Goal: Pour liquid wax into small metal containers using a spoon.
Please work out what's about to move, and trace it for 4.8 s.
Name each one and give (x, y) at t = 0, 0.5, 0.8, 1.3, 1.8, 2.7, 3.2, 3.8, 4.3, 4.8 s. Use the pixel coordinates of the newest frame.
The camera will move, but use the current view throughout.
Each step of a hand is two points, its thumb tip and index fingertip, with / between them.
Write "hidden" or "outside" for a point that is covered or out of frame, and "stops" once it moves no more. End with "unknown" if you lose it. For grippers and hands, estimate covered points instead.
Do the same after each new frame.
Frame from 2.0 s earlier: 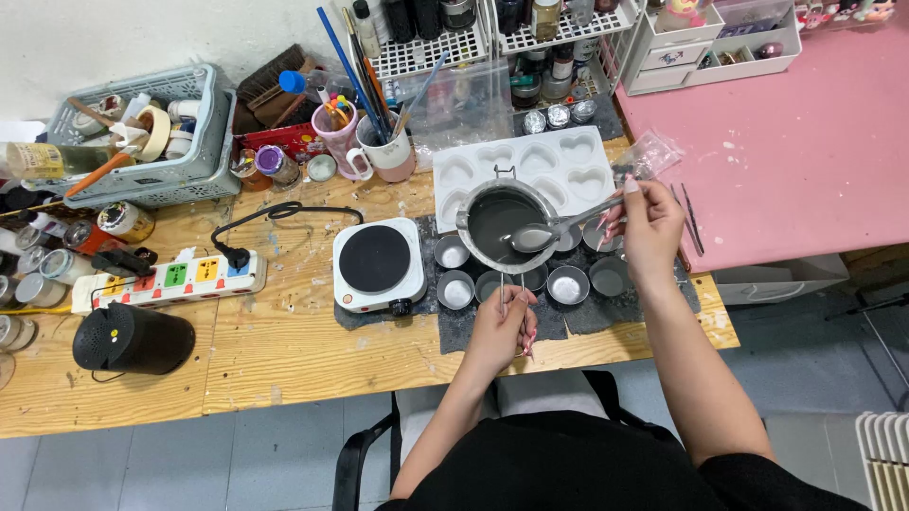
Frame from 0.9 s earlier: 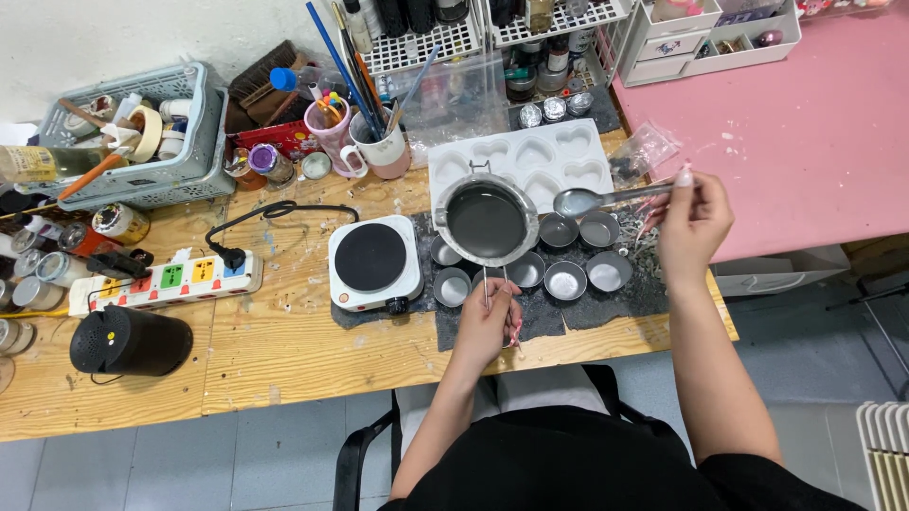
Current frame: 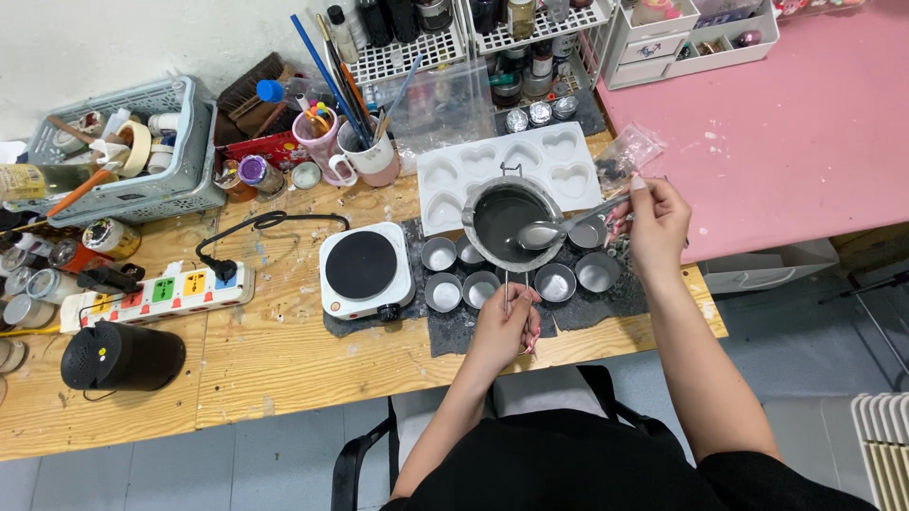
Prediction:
metal wax melting pot: (513, 224) (494, 226) (487, 225) (470, 229) (475, 229) (507, 229) (476, 228) (459, 230) (448, 231) (459, 232)
metal spoon: (577, 220) (639, 210) (639, 210) (604, 204) (605, 196) (577, 218) (641, 212) (632, 208) (557, 216) (537, 212)
left hand: (529, 293)/(536, 301) (513, 290)/(522, 298) (507, 289)/(516, 298) (492, 292)/(502, 298) (496, 292)/(506, 299) (522, 296)/(530, 305) (497, 292)/(507, 298) (483, 293)/(492, 298) (472, 294)/(483, 300) (483, 296)/(492, 301)
right hand: (638, 180)/(625, 191) (698, 181)/(685, 190) (693, 182)/(682, 191) (642, 186)/(635, 188) (667, 177)/(657, 181) (637, 184)/(625, 192) (707, 184)/(693, 194) (700, 183)/(685, 192) (590, 210)/(581, 205) (590, 206)/(581, 198)

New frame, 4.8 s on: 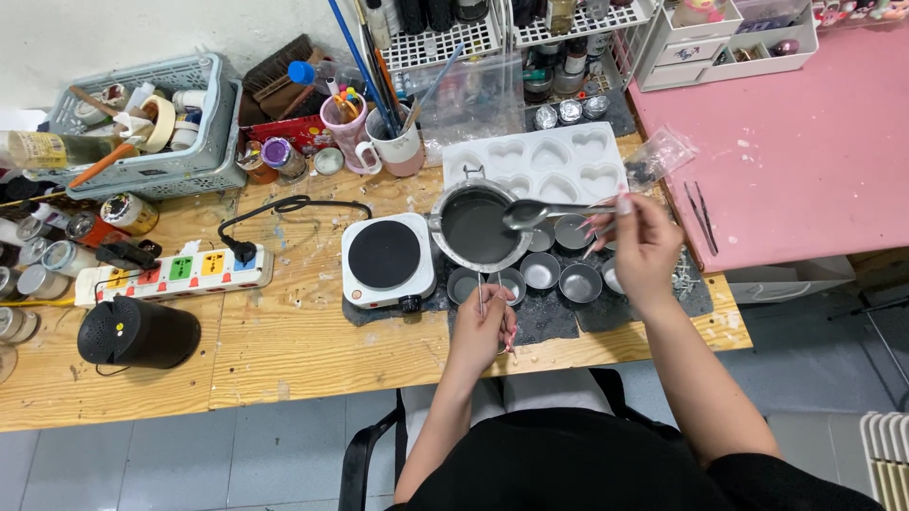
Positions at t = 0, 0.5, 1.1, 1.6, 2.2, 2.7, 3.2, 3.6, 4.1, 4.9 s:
metal wax melting pot: (481, 226) (489, 228) (460, 230) (455, 233) (468, 238) (456, 239) (429, 240) (412, 240) (414, 243) (421, 244)
metal spoon: (565, 210) (550, 222) (592, 213) (582, 207) (520, 227) (520, 227) (549, 213) (539, 219) (519, 242) (518, 242)
left hand: (502, 292)/(510, 298) (510, 295)/(518, 303) (485, 293)/(495, 299) (480, 297)/(490, 303) (490, 305)/(498, 312) (481, 305)/(490, 313) (455, 306)/(466, 311) (443, 307)/(454, 312) (443, 307)/(455, 313) (449, 308)/(461, 315)
right hand: (620, 206)/(611, 198) (605, 192)/(590, 202) (643, 188)/(631, 195) (628, 195)/(619, 191) (559, 208)/(551, 208) (575, 187)/(563, 201) (605, 175)/(591, 189) (570, 202)/(565, 202) (544, 241)/(536, 233) (539, 249)/(531, 236)

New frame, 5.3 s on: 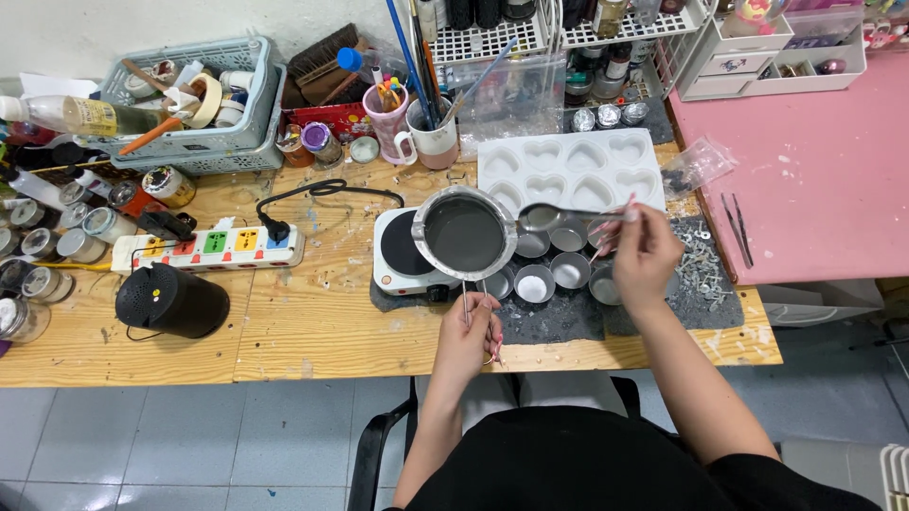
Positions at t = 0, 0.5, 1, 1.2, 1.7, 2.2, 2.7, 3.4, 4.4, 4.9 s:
metal wax melting pot: (464, 234) (488, 235) (481, 235) (469, 233) (451, 232) (465, 235) (480, 235) (455, 238) (465, 239) (504, 234)
metal spoon: (577, 214) (545, 227) (561, 222) (586, 211) (575, 218) (564, 205) (537, 224) (583, 218) (580, 212) (558, 235)
left hand: (487, 301)/(495, 307) (507, 301)/(515, 309) (501, 301)/(509, 309) (490, 300)/(498, 307) (475, 298)/(485, 305) (488, 301)/(497, 308) (501, 303)/(509, 311) (479, 303)/(489, 309) (488, 305)/(496, 312) (519, 304)/(527, 313)
right hand: (627, 212)/(619, 210) (585, 213)/(578, 210) (624, 185)/(608, 199) (650, 180)/(633, 192) (608, 211)/(602, 208) (622, 197)/(611, 194) (586, 196)/(575, 202) (623, 204)/(614, 202) (638, 209)/(629, 205) (607, 211)/(597, 214)

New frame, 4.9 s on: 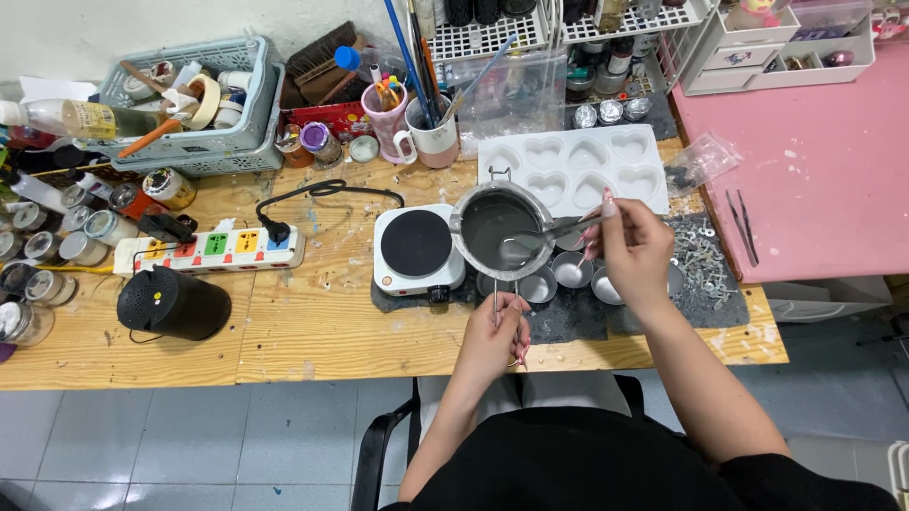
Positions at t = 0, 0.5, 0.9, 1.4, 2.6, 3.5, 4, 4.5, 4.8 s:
metal wax melting pot: (501, 231) (498, 230) (492, 231) (490, 234) (432, 235) (422, 236) (455, 235) (459, 235) (433, 236)
metal spoon: (555, 231) (609, 213) (624, 215) (574, 218) (547, 211) (534, 217) (526, 214) (525, 224) (543, 210)
left hand: (518, 302)/(526, 310) (515, 300)/(523, 308) (510, 301)/(518, 308) (509, 301)/(517, 309) (461, 303)/(470, 307) (452, 301)/(462, 307) (480, 304)/(487, 311) (482, 303)/(490, 312) (460, 303)/(469, 309)
right hand: (605, 207)/(594, 210) (683, 184)/(664, 197) (665, 206)/(658, 204) (628, 209)/(619, 203) (605, 172)/(590, 185) (574, 204)/(565, 200) (571, 205)/(560, 201) (578, 187)/(563, 199) (599, 171)/(584, 185)

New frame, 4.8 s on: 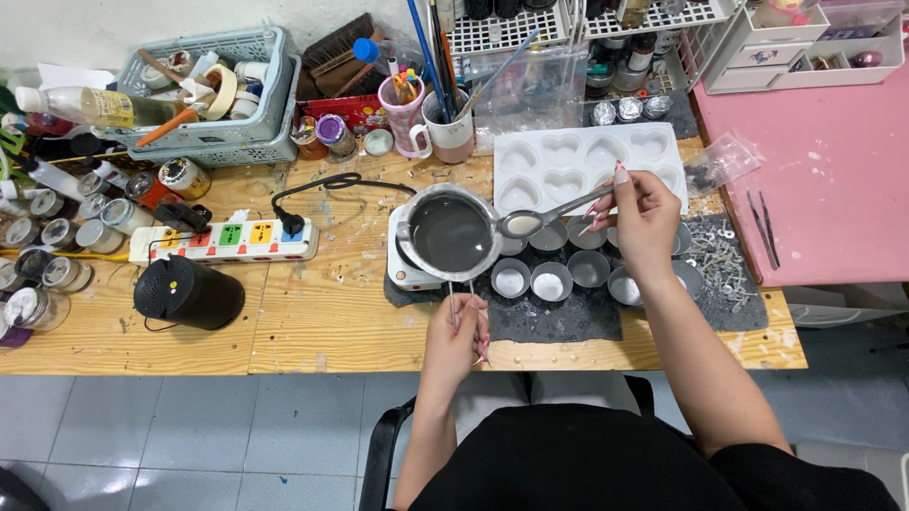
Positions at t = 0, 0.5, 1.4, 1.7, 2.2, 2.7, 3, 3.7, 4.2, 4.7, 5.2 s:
metal wax melting pot: (449, 233) (429, 237) (546, 236) (595, 240) (612, 244) (575, 239) (570, 239) (615, 244) (607, 243) (589, 239) (589, 240)
metal spoon: (561, 210) (554, 217) (640, 240) (661, 257) (703, 267) (739, 274) (739, 275) (682, 260) (713, 261) (751, 268) (761, 275)
left hand: (474, 302)/(482, 307) (457, 305)/(467, 310) (551, 309)/(557, 320) (588, 318)/(594, 328) (605, 321)/(609, 332) (577, 312)/(582, 324) (573, 313)/(578, 322) (607, 321)/(612, 331) (603, 319)/(607, 330) (589, 313)/(593, 323) (589, 313)/(593, 325)
right hand: (621, 171)/(604, 185) (586, 206)/(579, 202) (703, 248)/(693, 238) (716, 256)/(706, 249) (800, 258)/(770, 262) (804, 275)/(789, 273) (788, 291)/(780, 288) (742, 262)/(731, 259) (809, 254)/(781, 260) (813, 275)/(805, 270) (823, 289)/(813, 285)

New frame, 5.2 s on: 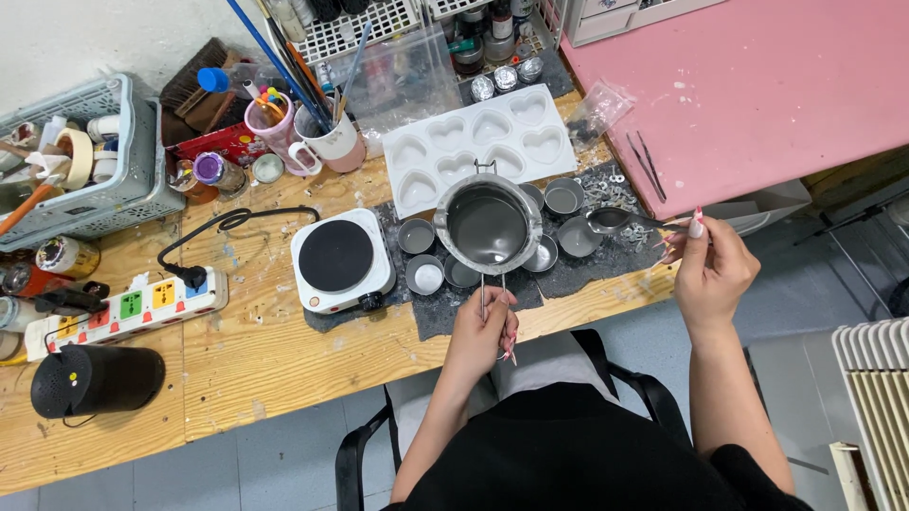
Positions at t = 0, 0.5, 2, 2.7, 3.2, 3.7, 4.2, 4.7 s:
metal wax melting pot: (489, 224) (488, 224) (478, 227) (496, 227) (479, 228) (450, 227) (449, 229) (464, 230)
metal spoon: (645, 221) (631, 214) (634, 221) (548, 232) (565, 221) (593, 232) (580, 228) (552, 212)
left hand: (505, 296)/(513, 305) (505, 297)/(512, 304) (498, 300)/(505, 307) (512, 302)/(519, 310) (497, 299)/(504, 306) (474, 296)/(482, 304) (471, 298)/(480, 306) (485, 302)/(493, 310)
right hand: (696, 222)/(689, 220) (697, 216)/(686, 214) (689, 223)/(681, 219) (593, 213)/(582, 216) (632, 187)/(613, 199) (651, 207)/(636, 214) (620, 233)/(614, 232) (610, 206)/(596, 203)

